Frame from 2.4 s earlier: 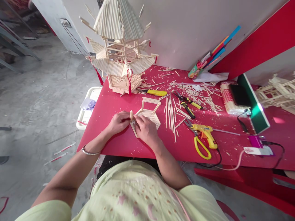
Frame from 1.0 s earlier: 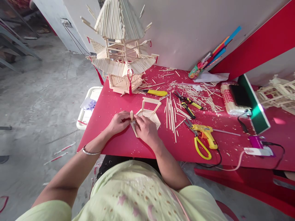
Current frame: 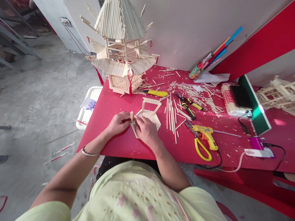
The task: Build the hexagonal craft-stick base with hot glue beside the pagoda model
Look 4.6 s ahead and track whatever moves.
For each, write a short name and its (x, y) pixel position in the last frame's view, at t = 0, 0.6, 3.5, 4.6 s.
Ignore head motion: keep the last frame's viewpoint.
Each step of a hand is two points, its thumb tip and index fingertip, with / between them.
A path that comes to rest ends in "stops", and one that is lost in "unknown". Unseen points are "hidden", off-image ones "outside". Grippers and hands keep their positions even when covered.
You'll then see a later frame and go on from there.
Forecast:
black and yellow cutting pliers: (185, 103) (185, 103) (185, 103) (192, 100)
left hand: (130, 121)/(136, 122) (129, 121)/(135, 122) (176, 83)/(177, 82) (162, 97)/(164, 93)
right hand: (136, 125)/(134, 115) (136, 125)/(133, 115) (209, 93)/(207, 90) (202, 104)/(200, 101)

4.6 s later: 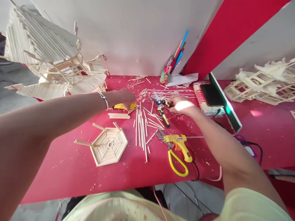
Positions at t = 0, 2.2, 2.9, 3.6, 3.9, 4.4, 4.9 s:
flat wooden craft stick: hidden hidden (64, 120) (77, 113) stops
black and yellow cutting pliers: (162, 107) (179, 108) stops
left hand: (128, 109)/(131, 104) (12, 126)/(20, 125) (53, 121)/(56, 123) (73, 112)/(71, 114) stops

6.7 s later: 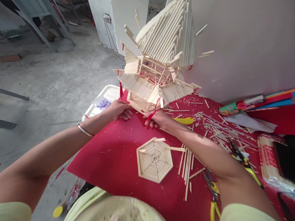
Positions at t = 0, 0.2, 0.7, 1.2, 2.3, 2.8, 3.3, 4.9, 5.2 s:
flat wooden craft stick: (136, 109) (136, 108) (135, 108) (135, 108) (135, 107) (135, 108) (136, 108) (136, 158) (206, 214)
right hand: (144, 115)/(144, 118) (143, 113)/(144, 118) (140, 111)/(142, 117) stops

